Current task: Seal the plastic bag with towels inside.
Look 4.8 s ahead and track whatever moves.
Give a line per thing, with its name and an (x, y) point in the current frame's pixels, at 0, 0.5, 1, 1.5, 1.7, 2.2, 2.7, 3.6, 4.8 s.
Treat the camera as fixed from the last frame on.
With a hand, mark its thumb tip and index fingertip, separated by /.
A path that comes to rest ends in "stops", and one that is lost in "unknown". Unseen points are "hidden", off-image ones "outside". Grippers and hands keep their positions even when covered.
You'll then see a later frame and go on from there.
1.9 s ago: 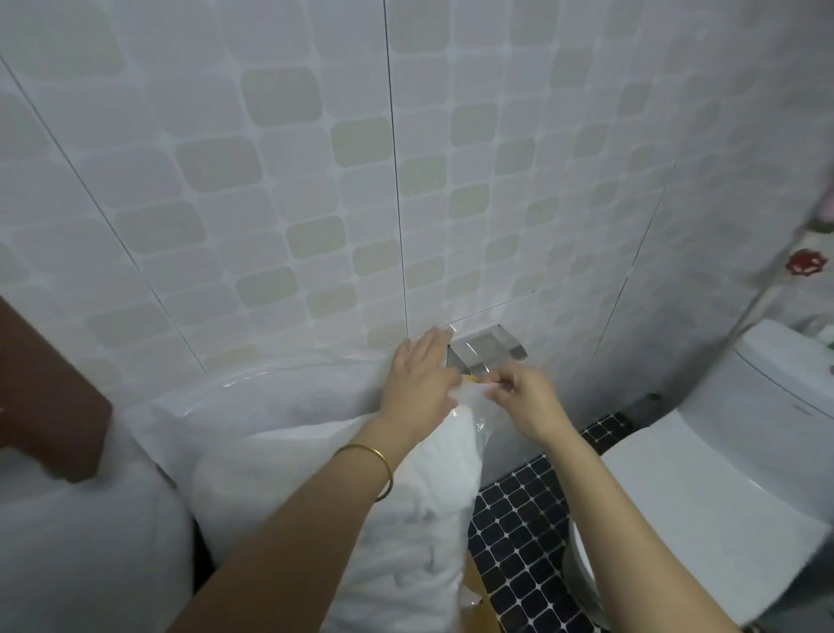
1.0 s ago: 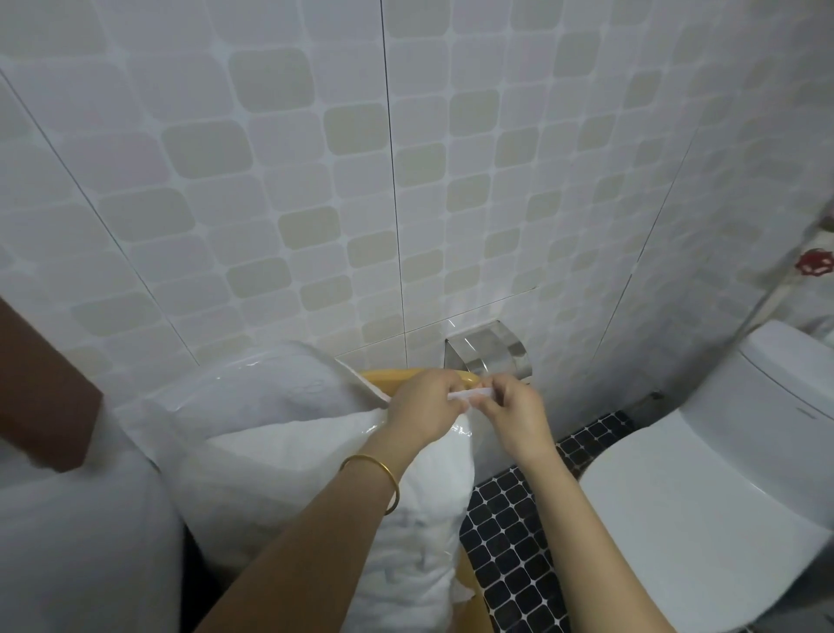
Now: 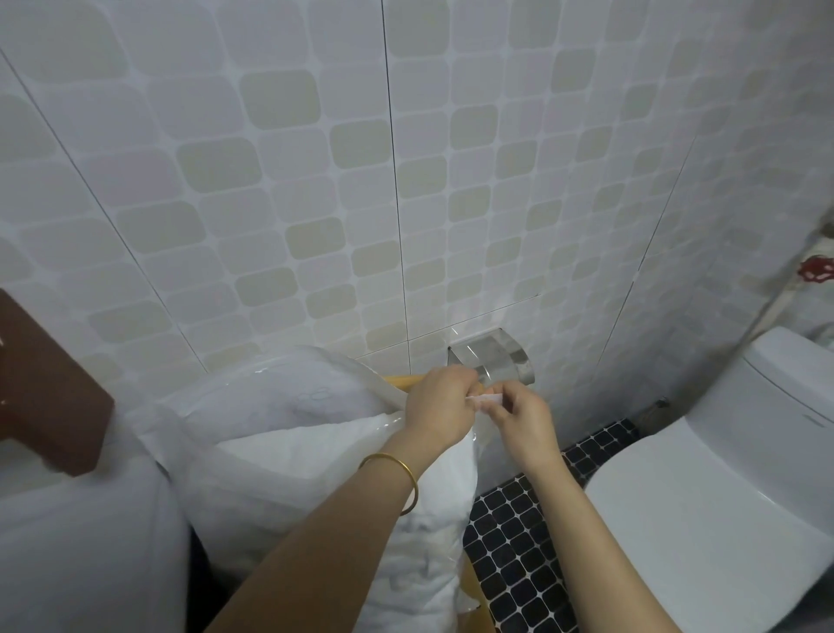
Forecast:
left hand: (475, 393)/(471, 395) (462, 399)/(459, 395) (460, 394)/(457, 391) (455, 399)/(454, 400) (456, 400)/(455, 399) (456, 395)/(459, 398) (438, 405)/(438, 402) (445, 400)/(443, 399) (432, 403)/(432, 403)
right hand: (476, 398)/(484, 401) (483, 402)/(481, 399) (482, 403)/(479, 404) (479, 403)/(478, 402) (478, 400)/(478, 399) (480, 401)/(478, 400) (467, 401)/(467, 397) (459, 398)/(462, 401) (443, 394)/(452, 399)

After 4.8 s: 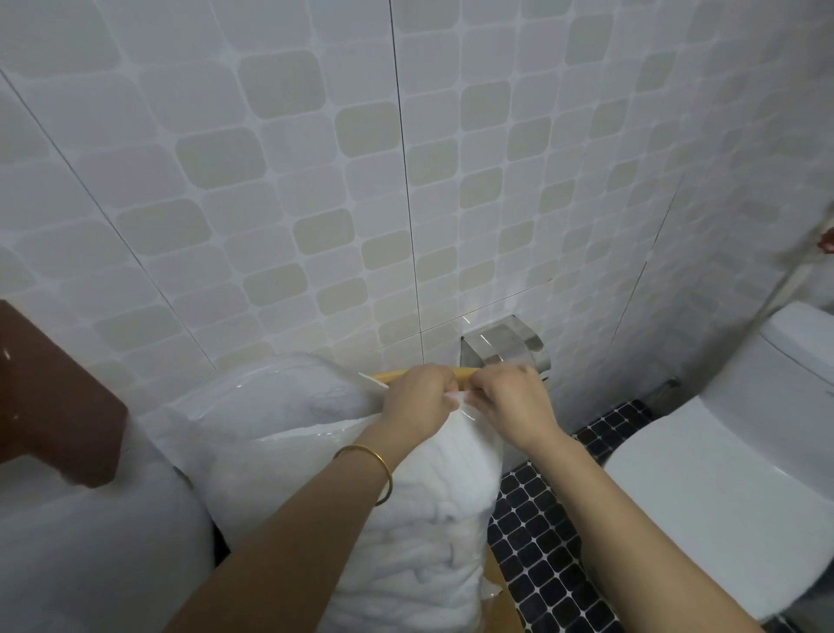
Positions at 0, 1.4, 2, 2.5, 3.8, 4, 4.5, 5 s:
left hand: (452, 396)/(452, 396) (434, 396)/(429, 381) (443, 391)/(440, 389) (447, 387)/(445, 386) (436, 391)/(433, 384) (434, 390)/(437, 385) (442, 389)/(440, 383) (438, 393)/(437, 395)
right hand: (462, 387)/(472, 392) (471, 386)/(470, 387) (458, 394)/(469, 397) (448, 387)/(463, 393) (463, 388)/(461, 390) (465, 392)/(463, 394) (462, 387)/(463, 388) (453, 393)/(457, 400)

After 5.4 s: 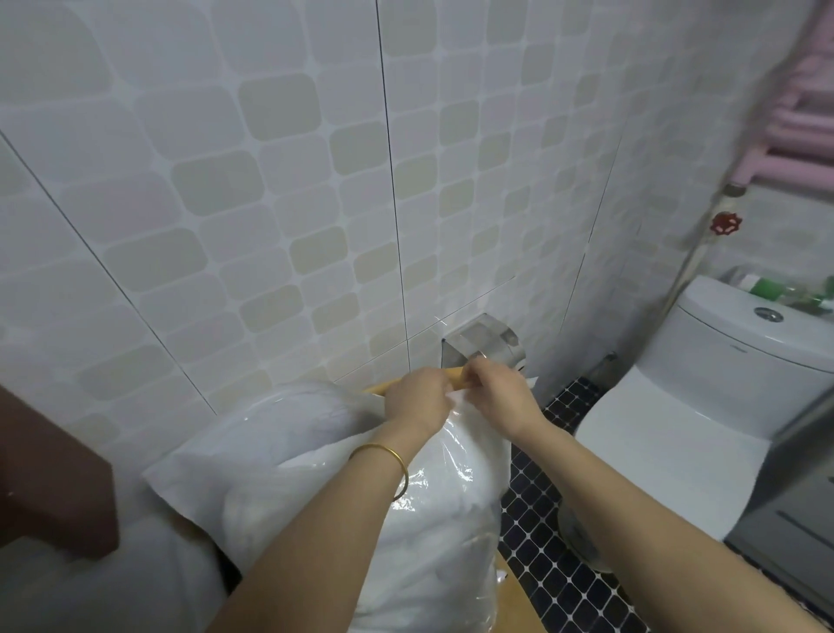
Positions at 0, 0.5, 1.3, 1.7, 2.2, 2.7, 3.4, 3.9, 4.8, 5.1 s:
left hand: (447, 393)/(446, 389) (444, 389)/(443, 377) (437, 394)/(436, 393) (436, 393)/(439, 394) (443, 386)/(441, 384) (442, 389)/(441, 379) (417, 408)/(417, 399) (423, 402)/(419, 405) (422, 402)/(419, 392) (417, 403)/(415, 398)
right hand: (469, 389)/(468, 381) (467, 384)/(462, 387) (461, 384)/(456, 390) (463, 389)/(461, 396) (459, 388)/(462, 395) (460, 389)/(473, 405) (445, 398)/(442, 402) (433, 406)/(443, 413) (453, 403)/(456, 416) (444, 396)/(445, 403)

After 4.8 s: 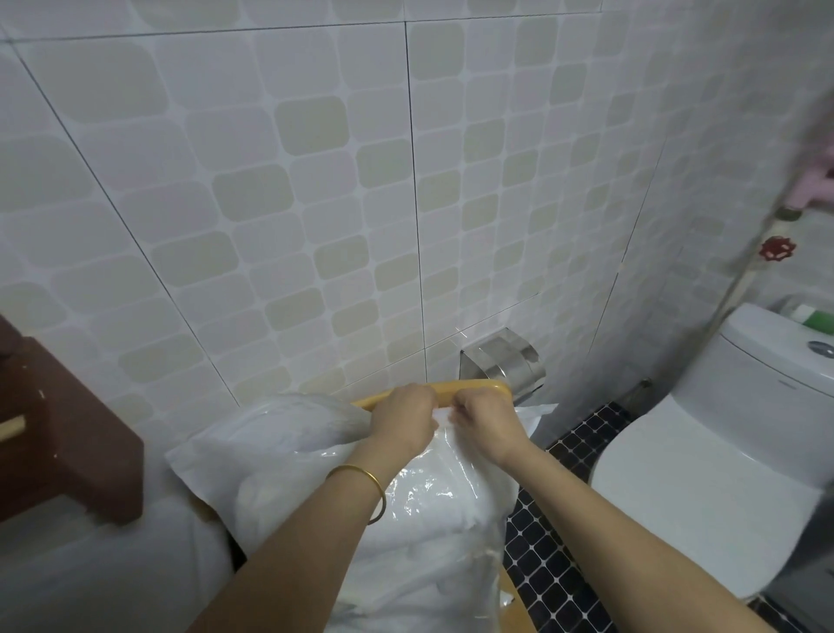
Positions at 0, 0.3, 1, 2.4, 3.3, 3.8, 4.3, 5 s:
left hand: (431, 410)/(430, 400) (426, 410)/(425, 406) (415, 422)/(413, 413) (421, 411)/(423, 407) (425, 408)/(425, 408) (399, 417)/(394, 406) (405, 418)/(406, 410) (413, 402)/(419, 404)
right hand: (462, 414)/(463, 427) (454, 406)/(453, 413) (430, 416)/(438, 422) (440, 414)/(446, 419) (447, 416)/(452, 424) (424, 418)/(422, 418) (428, 416)/(427, 417) (419, 412)/(435, 421)

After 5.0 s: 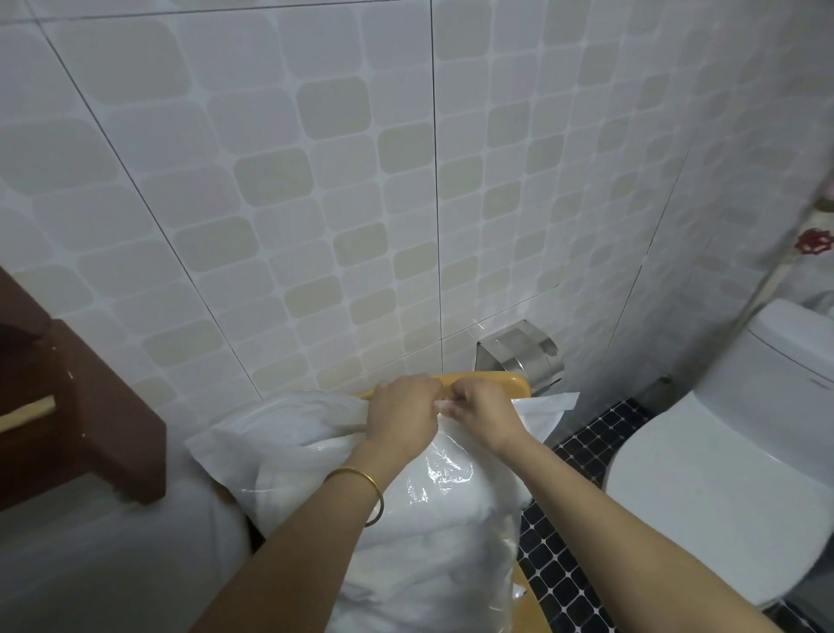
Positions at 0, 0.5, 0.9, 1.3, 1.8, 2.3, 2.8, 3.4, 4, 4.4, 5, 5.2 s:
left hand: (430, 392)/(436, 395) (434, 398)/(431, 397) (433, 397)/(431, 390) (442, 402)/(438, 395) (437, 398)/(437, 398) (443, 391)/(444, 392) (422, 403)/(418, 399) (417, 402)/(419, 394) (429, 397)/(429, 397) (426, 402)/(426, 402) (411, 399)/(412, 398) (409, 396)/(413, 398)
right hand: (436, 402)/(452, 412) (445, 405)/(453, 407) (447, 405)/(459, 414) (460, 402)/(464, 405) (454, 405)/(466, 411) (470, 404)/(480, 410) (451, 404)/(448, 400) (434, 406)/(447, 411) (447, 409)/(452, 413) (444, 407)/(451, 412) (435, 402)/(437, 410) (438, 401)/(443, 410)

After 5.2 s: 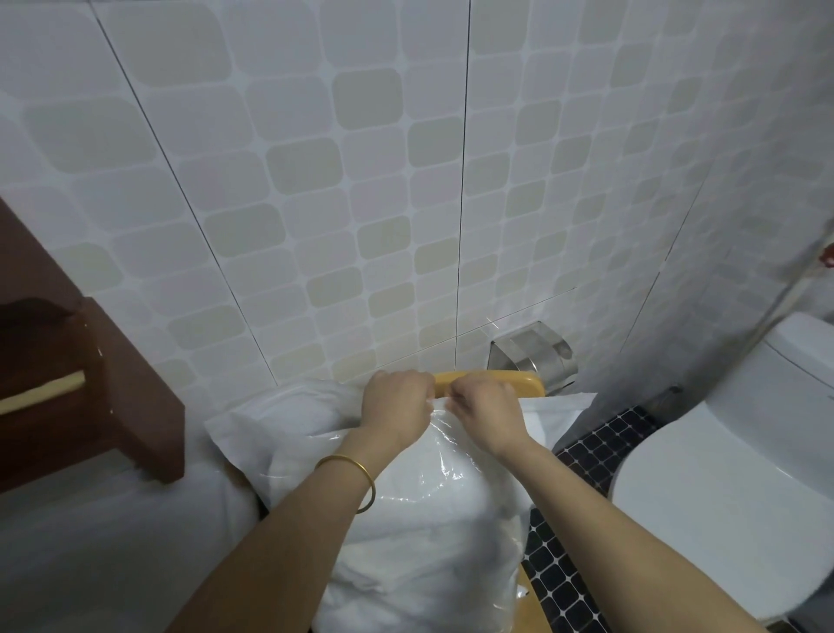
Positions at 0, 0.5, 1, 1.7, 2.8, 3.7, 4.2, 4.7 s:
left hand: (425, 390)/(429, 393) (435, 397)/(438, 397) (435, 398)/(431, 392) (410, 409)/(409, 397) (424, 402)/(424, 400) (424, 401)/(425, 405) (427, 409)/(427, 403) (426, 395)/(431, 396)
right hand: (454, 397)/(458, 407) (460, 405)/(459, 408) (462, 401)/(466, 410) (432, 408)/(436, 408) (446, 407)/(442, 406) (440, 404)/(443, 410) (447, 406)/(444, 407) (448, 395)/(454, 406)

